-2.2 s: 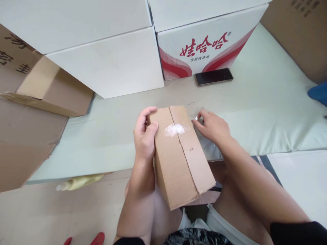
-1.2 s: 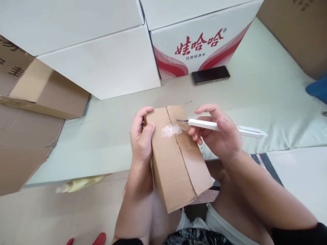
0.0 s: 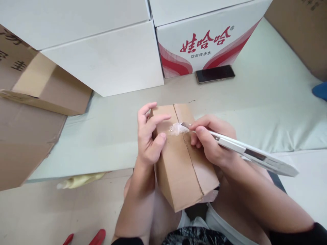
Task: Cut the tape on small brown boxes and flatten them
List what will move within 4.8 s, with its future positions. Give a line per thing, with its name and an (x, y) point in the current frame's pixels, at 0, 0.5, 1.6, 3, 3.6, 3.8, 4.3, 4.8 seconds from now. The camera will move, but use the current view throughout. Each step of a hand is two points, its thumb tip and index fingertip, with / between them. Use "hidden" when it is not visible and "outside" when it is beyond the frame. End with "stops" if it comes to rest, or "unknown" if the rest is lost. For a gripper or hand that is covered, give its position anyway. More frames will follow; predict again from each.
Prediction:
small brown cardboard box with taped flaps: (184, 158) (187, 157) (188, 158) (187, 158) (186, 158) (187, 158) (192, 157) (192, 159)
white utility knife: (243, 150) (243, 146) (233, 153) (220, 99) (199, 112) (198, 110) hidden hidden
left hand: (165, 134)/(170, 119) (170, 136)/(179, 126) (170, 131)/(179, 130) (169, 135)/(180, 130) (169, 135)/(180, 130) (170, 136)/(176, 123) (171, 136)/(178, 122) (173, 138)/(188, 129)
right hand: (192, 128)/(187, 131) (196, 125)/(187, 127) (193, 129)/(188, 136) (204, 114)/(206, 107) (201, 116)/(199, 108) (200, 113)/(195, 106) (210, 134)/(202, 132) (208, 133)/(205, 131)

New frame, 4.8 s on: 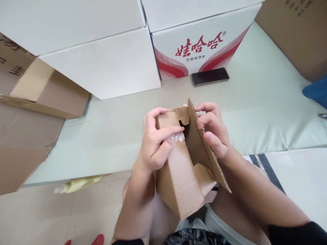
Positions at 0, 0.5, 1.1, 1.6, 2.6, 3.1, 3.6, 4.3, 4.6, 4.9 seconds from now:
right hand: (201, 135)/(199, 133) (200, 133)/(197, 132) (195, 134)/(194, 133) (192, 134)/(191, 134) (202, 128)/(200, 130) (201, 129)/(199, 131) (207, 126)/(203, 129) stops

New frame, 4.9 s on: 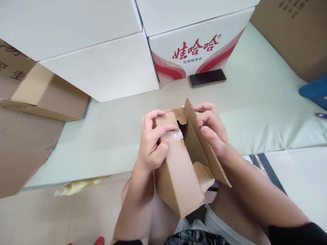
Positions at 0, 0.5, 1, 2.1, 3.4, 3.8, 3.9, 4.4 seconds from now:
small brown cardboard box with taped flaps: (185, 159) (185, 159) (185, 159) (185, 160) (185, 155) (179, 151) (177, 149) (167, 141)
left hand: (165, 141)/(177, 131) (166, 141)/(177, 131) (166, 142)/(177, 131) (167, 141)/(178, 132) (159, 139)/(169, 129) (150, 136)/(158, 126) (148, 135)/(157, 126) (137, 132)/(142, 122)
right hand: (200, 128)/(197, 130) (199, 129)/(196, 130) (198, 128)/(195, 130) (196, 129)/(194, 131) (205, 124)/(197, 125) (207, 126)/(188, 116) (207, 127)/(192, 115) (205, 145)/(186, 123)

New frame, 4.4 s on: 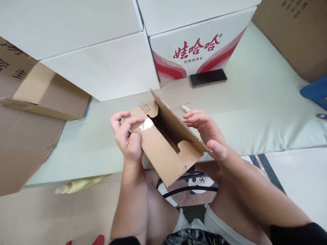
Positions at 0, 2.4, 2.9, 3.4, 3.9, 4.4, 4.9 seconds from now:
small brown cardboard box with taped flaps: (168, 141) (175, 141) (179, 146) stops
right hand: (205, 145)/(186, 123) (216, 130)/(206, 134) (217, 126)/(207, 133) (216, 125)/(206, 132) (215, 125)/(207, 132) (214, 123)/(207, 131) (215, 121)/(208, 131)

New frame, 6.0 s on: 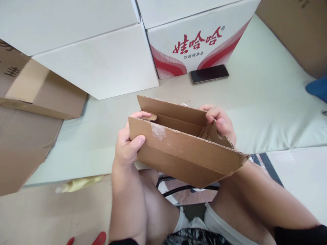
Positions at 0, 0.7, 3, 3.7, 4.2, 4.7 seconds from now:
small brown cardboard box with taped flaps: (182, 144) (183, 144) (143, 100) (160, 110) (157, 117) (152, 107)
left hand: (147, 135)/(150, 130) (147, 134)/(150, 123) (97, 121)/(111, 102) (120, 117)/(122, 107) unknown
right hand: (218, 118)/(208, 128) (217, 117)/(208, 127) (195, 117)/(198, 100) (196, 117)/(203, 101) (211, 113)/(211, 100) (226, 97)/(205, 99)

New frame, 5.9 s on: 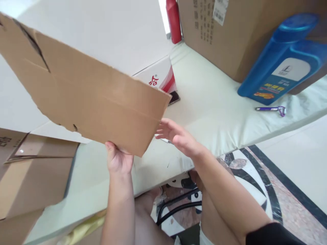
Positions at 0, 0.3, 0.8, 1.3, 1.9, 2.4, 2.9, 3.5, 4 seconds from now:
small brown cardboard box with taped flaps: (92, 92) (181, 54) (192, 68) (191, 50) (170, 71) (170, 71) hidden hidden hidden
small brown cardboard box with loose flaps: (33, 187) (33, 187) (33, 187) (33, 187) (33, 187) (33, 187) (48, 184) (106, 171) (116, 169)
left hand: (109, 139)/(113, 131) (156, 106)/(154, 103) (206, 102)/(197, 111) (188, 74)/(182, 88) (115, 154)/(118, 171) (68, 189)/(67, 201) (49, 209)/(56, 217) (18, 229)/(37, 221) (90, 177)/(110, 167)
right hand: (166, 139)/(149, 125) (178, 115)/(172, 106) (195, 107)/(195, 95) (192, 110)/(192, 100) (165, 139)/(164, 130) (61, 200)/(53, 196) (19, 222)/(24, 214) (103, 202)/(99, 205) (94, 230)/(108, 216)

